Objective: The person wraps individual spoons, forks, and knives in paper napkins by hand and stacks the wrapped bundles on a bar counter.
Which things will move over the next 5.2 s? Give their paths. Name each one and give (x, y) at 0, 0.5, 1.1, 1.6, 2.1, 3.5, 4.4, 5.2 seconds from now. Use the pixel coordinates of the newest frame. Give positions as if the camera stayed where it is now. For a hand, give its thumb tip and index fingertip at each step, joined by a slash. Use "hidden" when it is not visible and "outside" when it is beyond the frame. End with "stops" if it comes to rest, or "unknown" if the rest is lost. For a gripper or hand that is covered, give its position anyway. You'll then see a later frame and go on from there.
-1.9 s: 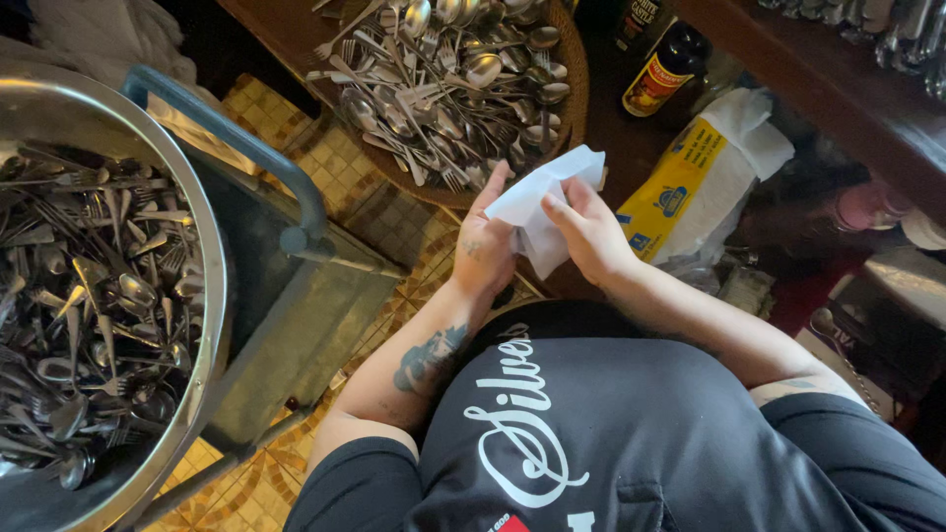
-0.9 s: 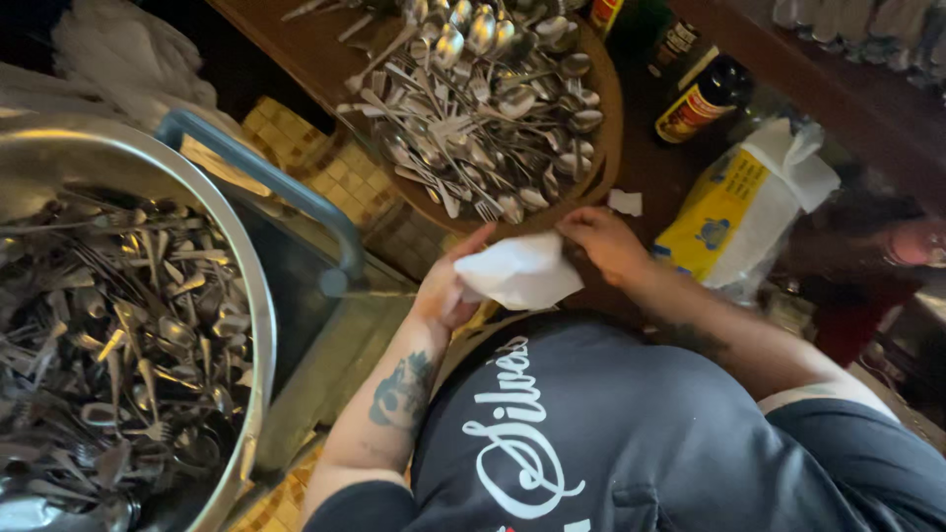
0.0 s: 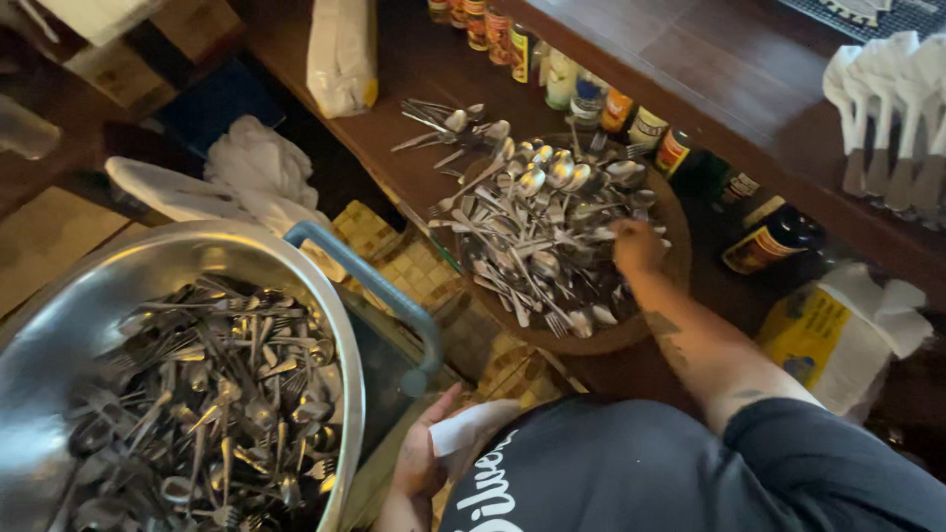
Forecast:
white paper napkin: (470, 426) (477, 415) (450, 443) (441, 440) (509, 399) (577, 360) (787, 423) (841, 452)
metal spoon and fork pair: (609, 233) (635, 191) (564, 167) (581, 157) (684, 234) (817, 464) (825, 478) (807, 485)
left hand: (445, 414)/(458, 391) (459, 408)/(461, 378) (427, 428)/(433, 409) (414, 428)/(426, 404) (467, 392)/(497, 358) (577, 354)/(573, 348) (761, 401)/(784, 385) (823, 428)/(839, 407)
right hand: (617, 224)/(617, 224) (650, 176)/(653, 177) (545, 198)/(547, 187) (578, 163)/(588, 161) (718, 187)/(701, 195) (825, 467)/(789, 441) (850, 517)/(806, 457) (795, 514)/(797, 487)

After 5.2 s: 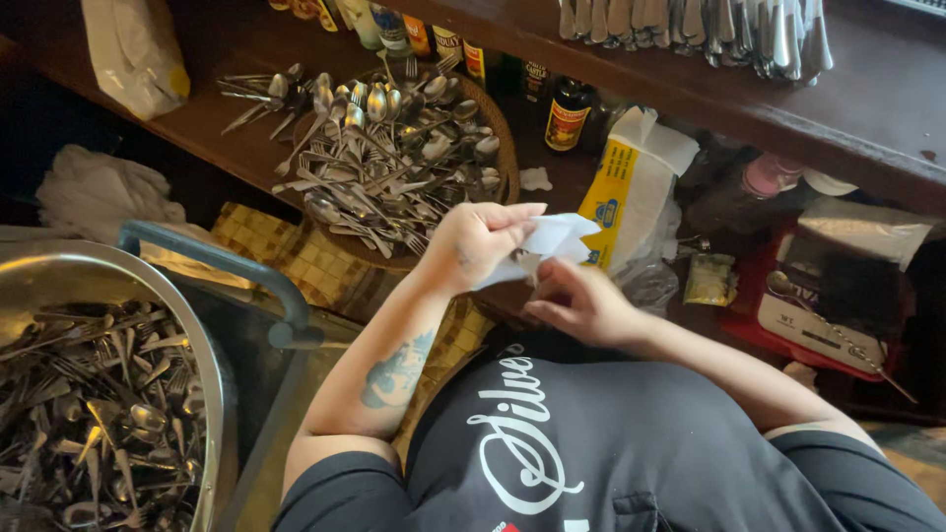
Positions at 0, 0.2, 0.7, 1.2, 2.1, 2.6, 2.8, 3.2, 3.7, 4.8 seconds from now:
white paper napkin: (547, 242) (539, 262) (517, 259) (509, 263) (525, 261) (536, 266) (534, 264) (526, 267) (480, 206) (497, 219)
metal spoon and fork pair: (535, 278) (538, 282) (526, 283) (524, 282) (537, 285) (540, 281) (539, 279) (532, 273) (508, 233) (514, 243)
left hand: (525, 228)/(540, 209) (529, 234)/(543, 197) (512, 233)/(515, 181) (512, 235)/(514, 169) (513, 236)/(538, 226) (523, 293)/(533, 278) (514, 314)/(532, 286) (533, 257)/(539, 238) (462, 185)/(475, 190) (489, 197)/(509, 189)
right hand: (535, 303)/(537, 284) (557, 249)/(589, 213) (550, 250)/(535, 227) (538, 260)/(526, 230) (540, 223)/(545, 216) (537, 238)/(554, 217) (536, 241)/(551, 217) (526, 247)/(533, 216) (519, 250)/(515, 262) (529, 253)/(501, 216)

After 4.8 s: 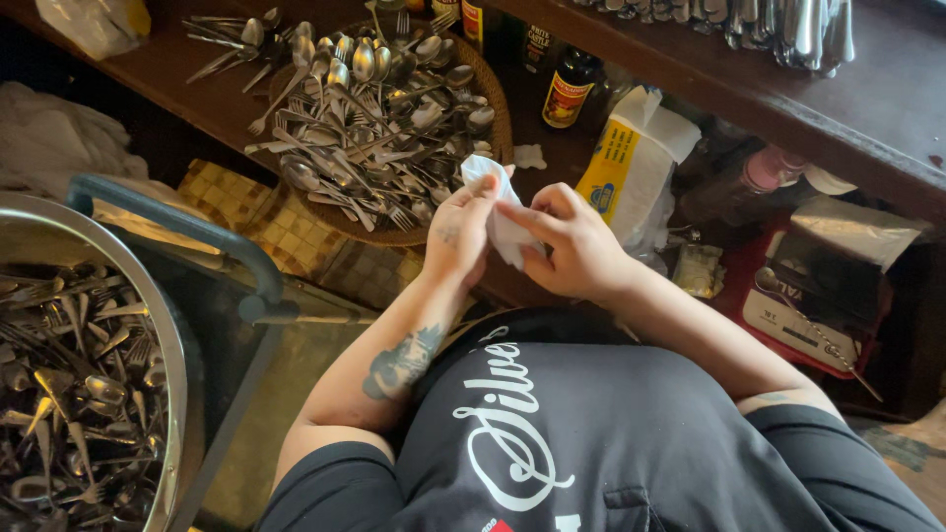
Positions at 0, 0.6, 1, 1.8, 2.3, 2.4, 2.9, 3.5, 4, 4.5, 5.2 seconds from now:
white paper napkin: (500, 207) (494, 184) (488, 177) (489, 173) (490, 176) (497, 189) (509, 192) (505, 191) (509, 192) (529, 186) (555, 186)
metal spoon and fork pair: (516, 233) (526, 207) (525, 201) (532, 200) (536, 214) (543, 227) (558, 234) (548, 231) (557, 235) (580, 238) (604, 228)
left hand: (491, 182)/(511, 173) (484, 168)/(496, 163) (486, 165)/(499, 160) (509, 185)/(519, 162) (523, 202)/(530, 194) (524, 206)/(534, 200) (540, 215)/(547, 213) (536, 216)/(541, 213) (541, 219)/(545, 220) (566, 222)/(566, 222) (593, 218)/(597, 221)
right hand: (532, 247)/(507, 205) (547, 240)/(538, 216) (548, 226)/(551, 252) (560, 225)/(562, 240) (563, 245)/(564, 264) (565, 248)/(566, 262) (579, 255)/(576, 271) (576, 267)/(580, 270) (576, 263)/(576, 287) (606, 259)/(608, 280) (646, 251)/(642, 274)

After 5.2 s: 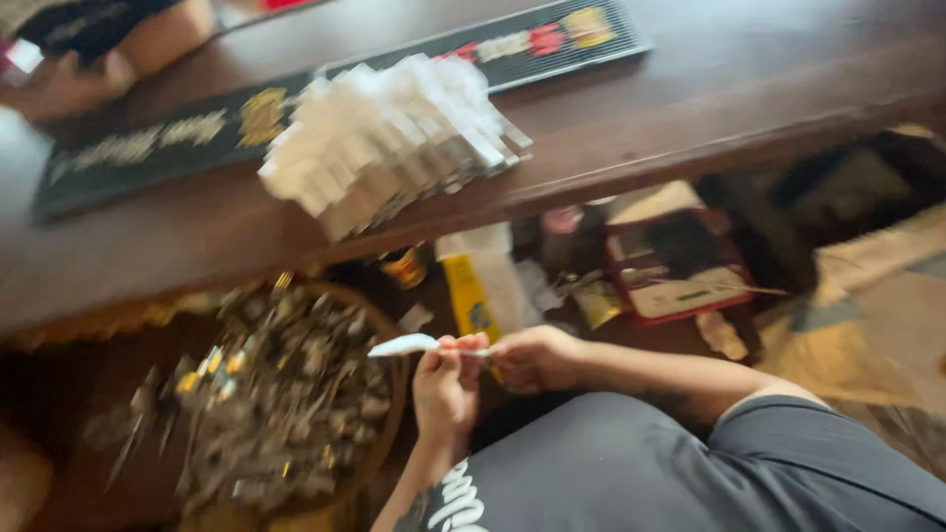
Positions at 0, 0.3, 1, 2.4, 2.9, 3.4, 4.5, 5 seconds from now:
white paper napkin: (406, 346) (450, 326) (516, 311) (468, 77) hidden hidden hidden hidden
metal spoon and fork pair: (458, 352) (505, 348) (559, 349) (503, 114) hidden hidden hidden hidden
left hand: (451, 346)/(455, 346) (487, 343)/(491, 343) (551, 338)/(554, 345) (356, 413)/(334, 380) (369, 408)/(366, 380) (367, 417)/(368, 390) (376, 416)/(378, 387) (377, 416)/(379, 388)
right hand: (493, 350)/(504, 367) (531, 356)/(538, 377) (586, 369)/(581, 392) (455, 131)/(459, 120) (504, 282)/(491, 266) (497, 255)/(487, 232) (486, 227)/(479, 214) (498, 257)/(490, 239)

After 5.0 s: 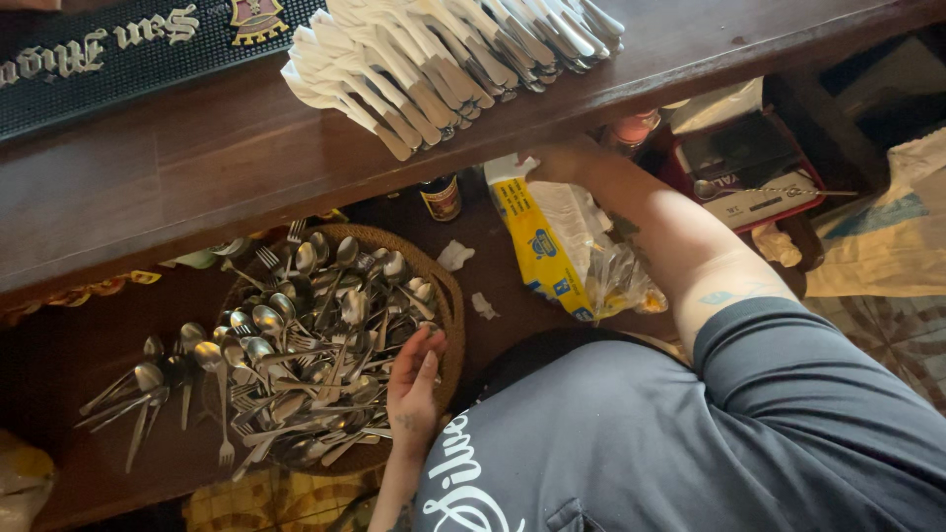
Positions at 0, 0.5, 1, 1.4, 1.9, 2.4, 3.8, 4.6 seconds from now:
left hand: (429, 358)/(426, 330) (430, 357)/(425, 329) (428, 355)/(428, 329) (428, 356)/(428, 330) (431, 355)/(429, 329) (430, 356)/(429, 330) (434, 359)/(432, 333) (492, 316)/(423, 279)
right hand: (533, 183)/(523, 164) (533, 185)/(525, 158) (528, 175)/(524, 154) (528, 176)/(525, 154) (531, 153)/(523, 141) (530, 166)/(523, 152) (528, 156)/(517, 135) (522, 283)/(499, 232)

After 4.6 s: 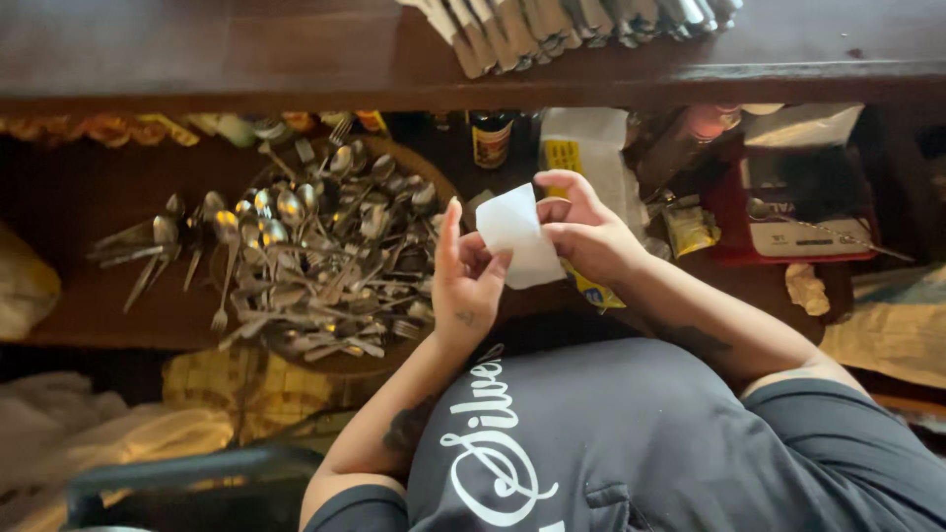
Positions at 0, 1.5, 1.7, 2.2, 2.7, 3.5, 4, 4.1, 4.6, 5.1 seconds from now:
bunch of white paper napkins: (519, 236) (589, 275) (588, 280) (590, 283) (591, 285) (590, 297) (581, 306) (579, 305) (582, 301) (572, 289)
left hand: (508, 258)/(450, 205) (551, 284)/(511, 232) (547, 287)/(512, 238) (565, 296)/(520, 239) (565, 295)/(530, 244) (559, 301)/(531, 258) (549, 298)/(548, 267) (539, 290)/(544, 267) (501, 269)/(507, 254) (530, 276)/(552, 263)
right hand: (546, 231)/(537, 177) (592, 266)/(581, 242) (593, 266)/(586, 243) (594, 270)/(584, 245) (596, 285)/(588, 252) (588, 282)/(588, 261) (580, 291)/(578, 272) (582, 288)/(577, 269) (584, 296)/(573, 271) (578, 281)/(573, 264)

